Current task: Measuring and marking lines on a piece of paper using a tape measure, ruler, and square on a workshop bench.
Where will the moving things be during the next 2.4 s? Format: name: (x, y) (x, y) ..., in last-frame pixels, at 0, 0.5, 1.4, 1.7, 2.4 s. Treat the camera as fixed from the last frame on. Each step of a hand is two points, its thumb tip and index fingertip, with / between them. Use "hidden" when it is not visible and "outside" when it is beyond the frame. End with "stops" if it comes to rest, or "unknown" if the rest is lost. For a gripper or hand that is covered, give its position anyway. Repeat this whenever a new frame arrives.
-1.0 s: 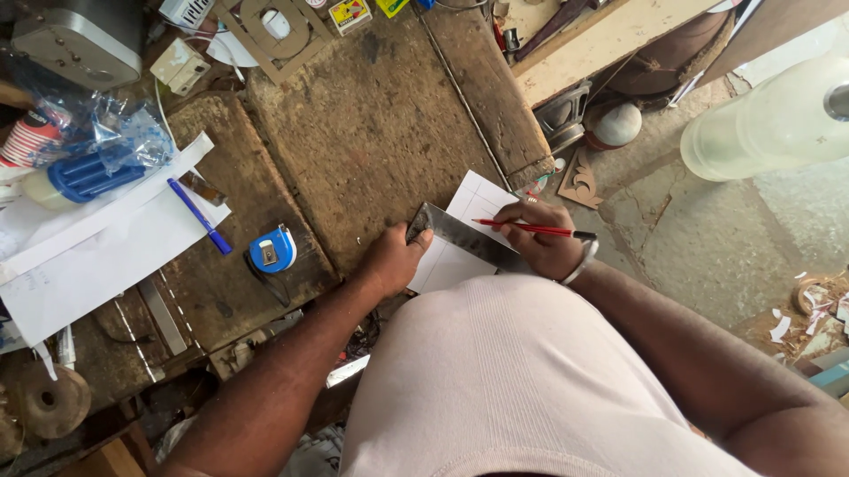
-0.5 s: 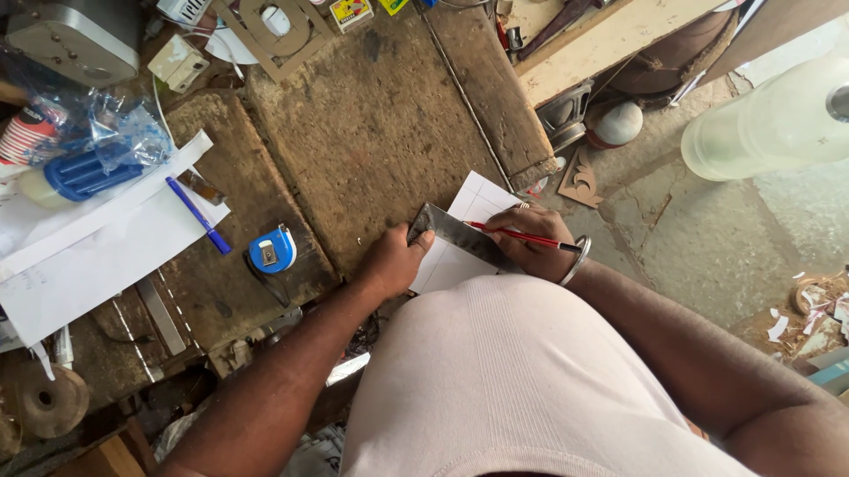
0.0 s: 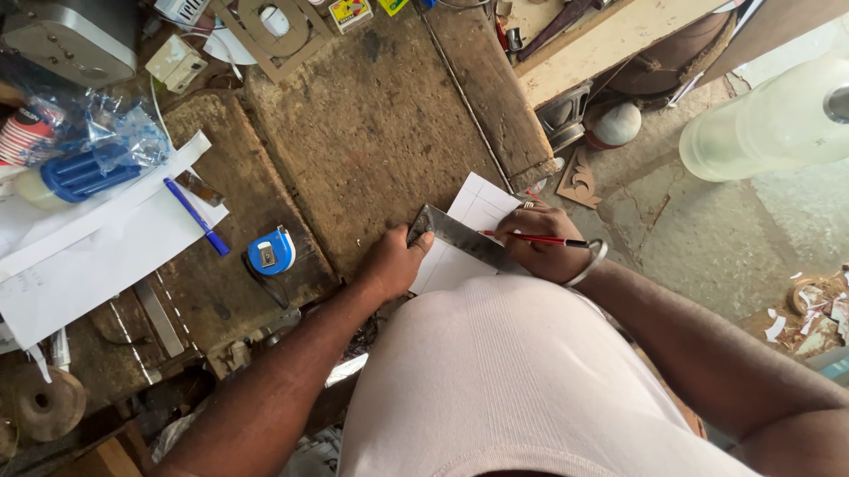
metal try square: (458, 235) (457, 233) (458, 238) (460, 239) (266, 209)
red pen: (537, 238) (521, 236) (560, 230) (562, 236) (587, 204)
white paper with drawn lines: (464, 242) (464, 242) (464, 242) (468, 248) (475, 177)
left hand: (432, 234)/(415, 248) (431, 235)/(414, 248) (431, 236)/(415, 249) (432, 238)/(417, 248) (182, 263)/(242, 259)
right hand: (510, 239)/(500, 235) (493, 236)/(483, 229) (521, 226)/(509, 221) (543, 224)/(535, 213) (551, 191)/(561, 180)

